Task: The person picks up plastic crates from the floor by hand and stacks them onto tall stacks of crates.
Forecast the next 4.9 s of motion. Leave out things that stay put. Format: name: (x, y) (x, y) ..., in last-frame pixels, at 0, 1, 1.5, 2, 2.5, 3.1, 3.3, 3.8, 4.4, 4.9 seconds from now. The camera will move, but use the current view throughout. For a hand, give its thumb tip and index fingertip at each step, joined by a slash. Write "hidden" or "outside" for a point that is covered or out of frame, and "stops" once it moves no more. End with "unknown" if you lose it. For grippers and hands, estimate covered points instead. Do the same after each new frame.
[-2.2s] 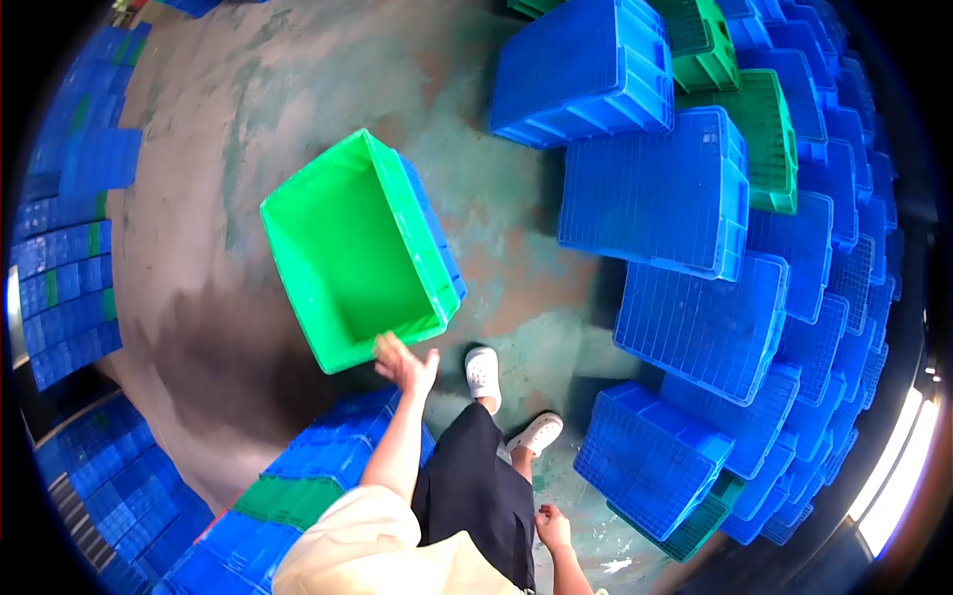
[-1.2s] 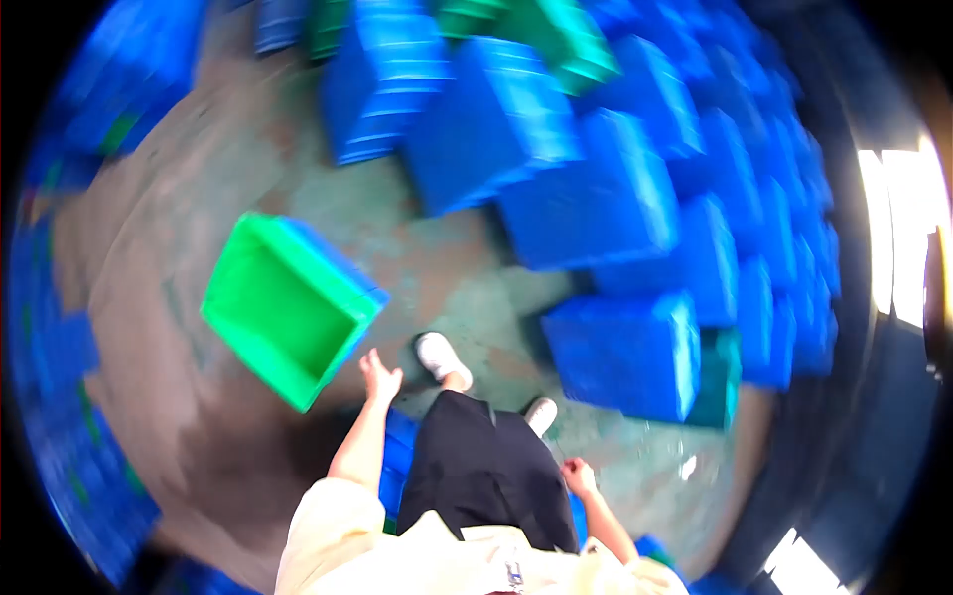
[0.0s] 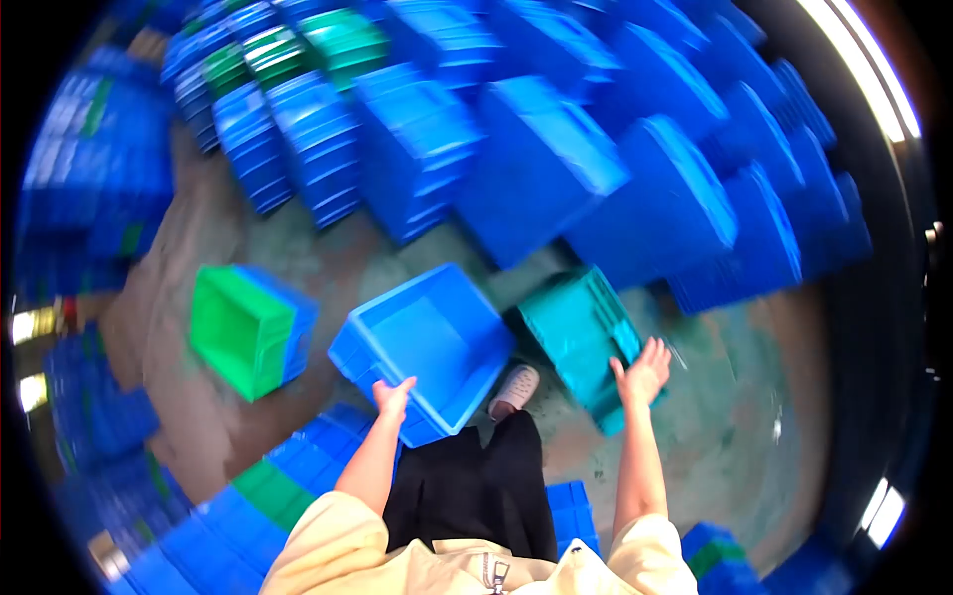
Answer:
blue plastic crate: (424, 354) (217, 344) (207, 336) (170, 354) (188, 328) (215, 294) (219, 298) (214, 300) (214, 301) (221, 298)
teal plastic crate: (588, 345) (409, 384) (238, 306) (157, 335) (171, 346) (187, 343) (187, 346) (195, 356) (189, 347) (190, 347)
left hand: (413, 381)/(397, 378) (234, 380)/(238, 377) (222, 364)/(225, 365) (232, 375)/(230, 368) (172, 423)/(165, 429) (181, 417)/(171, 423) (179, 417)/(170, 422) (189, 432)/(178, 437) (182, 419)/(171, 424) (179, 418)/(170, 422)
right hand: (621, 357)/(654, 343) (375, 441)/(391, 417) (189, 363)/(186, 342) (144, 382)/(134, 375) (174, 387)/(171, 380) (238, 355)/(247, 353) (247, 362)/(257, 360) (252, 375)/(263, 373) (250, 367)/(261, 366) (261, 359)/(271, 358)

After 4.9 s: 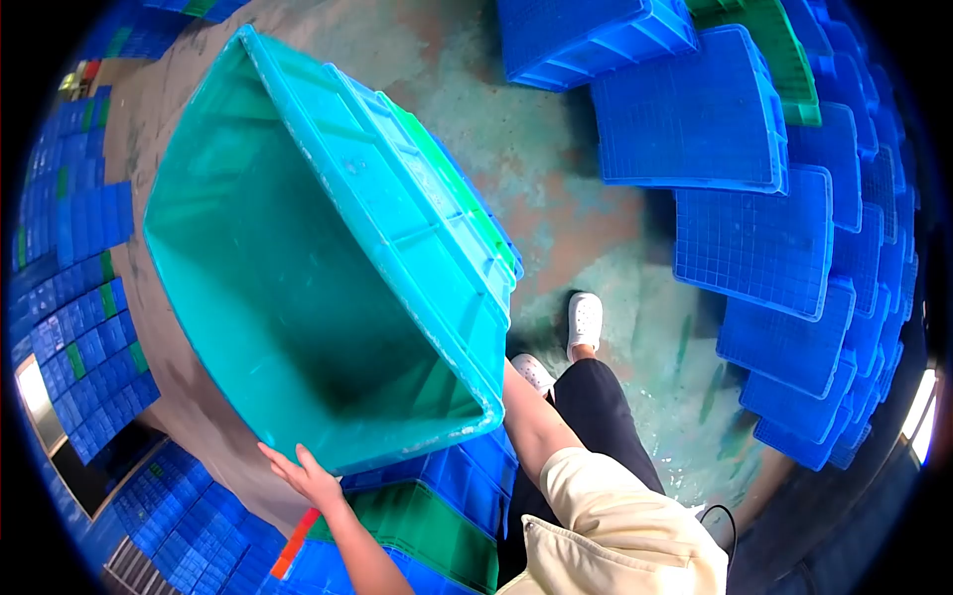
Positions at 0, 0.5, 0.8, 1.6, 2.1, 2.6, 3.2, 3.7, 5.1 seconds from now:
teal plastic crate: (320, 260) (336, 284) (326, 267) (361, 255) stops
blue plastic crate: (689, 113) (689, 113) (689, 113) (689, 113) (721, 109) (695, 190) (674, 295) (229, 327) hidden
blue plastic crate: (752, 242) (752, 242) (752, 242) (752, 242) (766, 242) (779, 274) (758, 274) (780, 269) hidden
left hand: (295, 448)/(258, 444) (318, 470)/(280, 465) (304, 454)/(270, 450) (394, 517)/(309, 527) (803, 215)/(813, 152) (768, 290)/(786, 231) (774, 317)/(752, 302) outside outside
right hand: (458, 330)/(463, 325) (466, 341)/(471, 336) (462, 328)/(468, 323) (795, 358)/(771, 360) (810, 320)/(801, 318) (829, 303)/(843, 307) (805, 290)/(812, 287) (828, 312)/(837, 300) unknown

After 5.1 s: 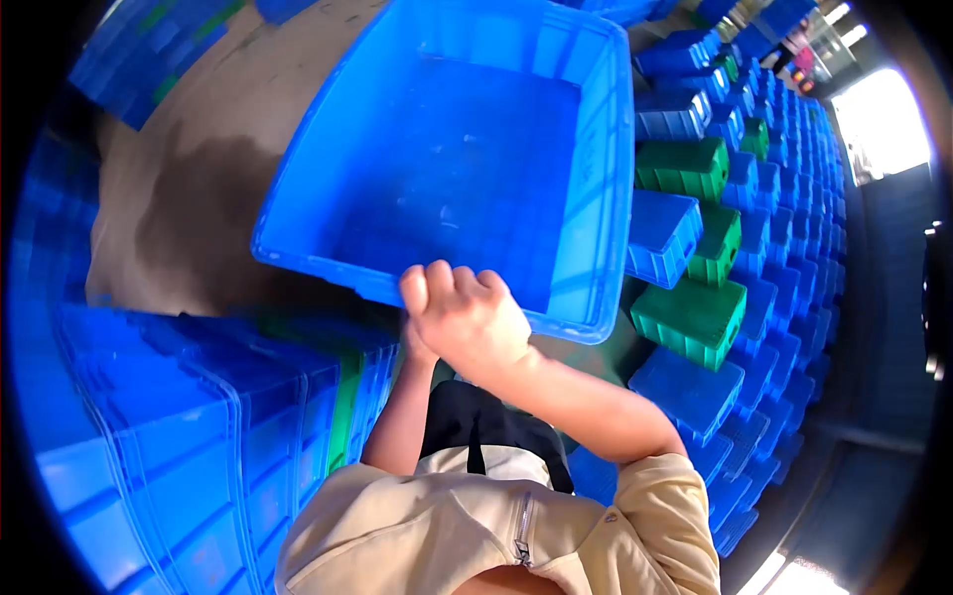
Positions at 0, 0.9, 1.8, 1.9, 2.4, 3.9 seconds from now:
blue plastic crate: (454, 164) (481, 137) (482, 142) (481, 140) (493, 241) (493, 241)
blue plastic crate: (663, 238) (652, 227) (643, 196) (649, 180) (604, 69) (492, 269)
left hand: (438, 298)/(440, 286) (462, 286)/(453, 275) (473, 278)/(457, 277) (470, 276)/(454, 273) (352, 321)/(303, 312) (526, 440)/(540, 412)
right hand: (435, 300)/(432, 279) (685, 259)/(690, 258) (663, 205)/(655, 205) (675, 199)/(667, 198) (744, 278)/(758, 233) (596, 556)/(591, 564)

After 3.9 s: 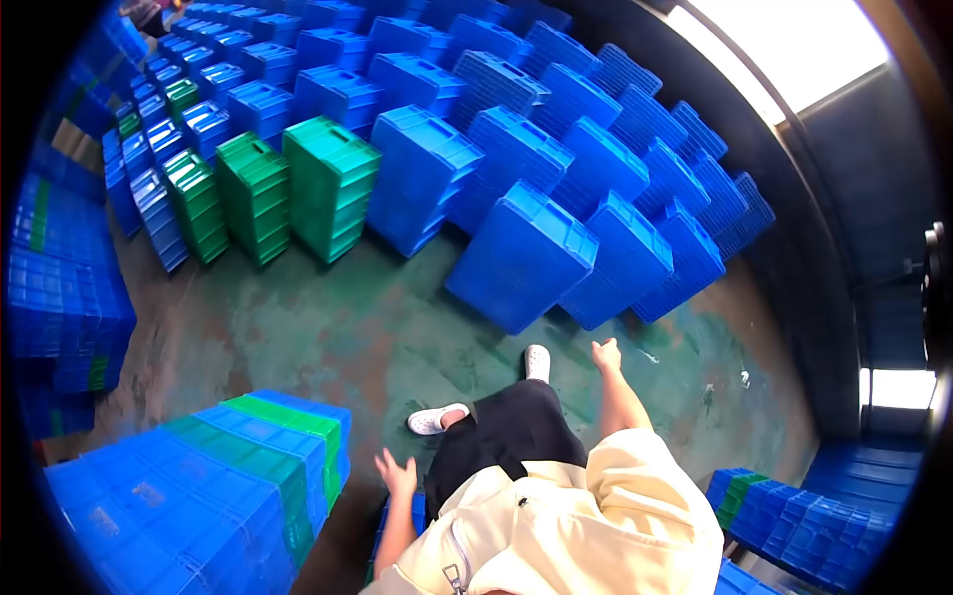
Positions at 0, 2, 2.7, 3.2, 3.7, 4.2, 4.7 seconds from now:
blue plastic crate: (618, 263) hidden hidden hidden (92, 342) hidden hidden

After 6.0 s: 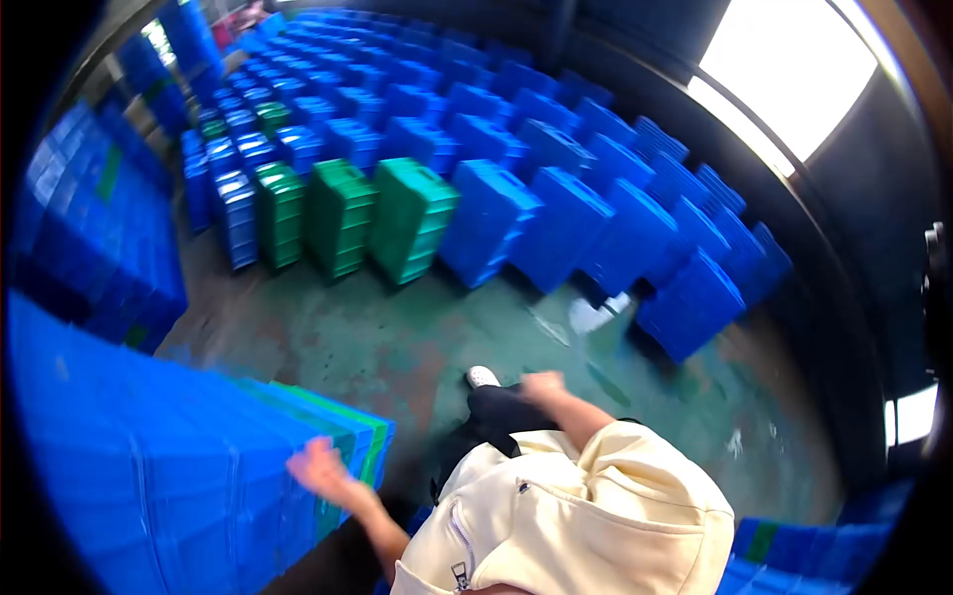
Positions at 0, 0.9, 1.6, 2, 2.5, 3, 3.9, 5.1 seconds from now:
blue plastic crate: (631, 238) (631, 238) (631, 238) (631, 238) (636, 231) (637, 307) (604, 362) (640, 368)
blue plastic crate: (691, 305) (691, 305) (691, 305) (693, 303) (712, 347) (709, 344) (655, 306) (643, 317)
left hand: (326, 468)/(310, 459) (663, 312)/(659, 289) (690, 246)/(672, 220) (684, 230)/(670, 206) (683, 239)/(675, 216) (685, 317)/(677, 289) (671, 359)/(659, 359) (631, 314)/(614, 316)
right hand: (528, 397)/(532, 390) (698, 385)/(698, 387) (743, 330)/(743, 340) (741, 304)/(736, 310) (755, 346)/(753, 354) (737, 327)/(742, 324) (684, 303)/(690, 294) (690, 333)/(681, 341)

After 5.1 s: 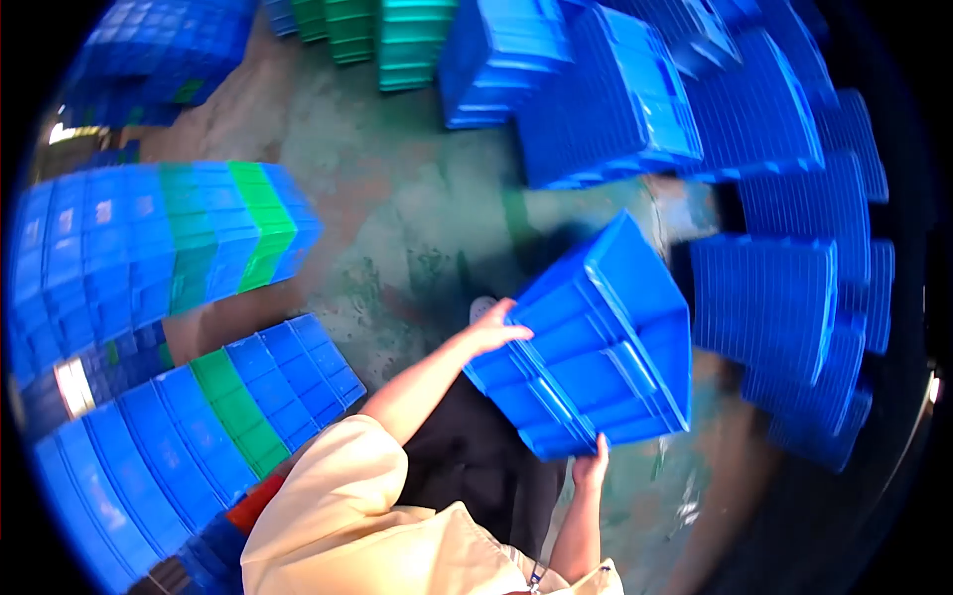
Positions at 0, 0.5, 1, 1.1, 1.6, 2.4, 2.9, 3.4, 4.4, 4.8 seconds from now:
blue plastic crate: (529, 390) (534, 382) (411, 288) (164, 235) hidden hidden hidden hidden hidden hidden
blue plastic crate: (610, 335) (540, 324) hidden hidden hidden hidden hidden hidden hidden hidden
left hand: (527, 335)/(518, 308) (442, 393)/(431, 374) unknown
right hand: (604, 439)/(595, 427) (668, 372)/(656, 361) unknown

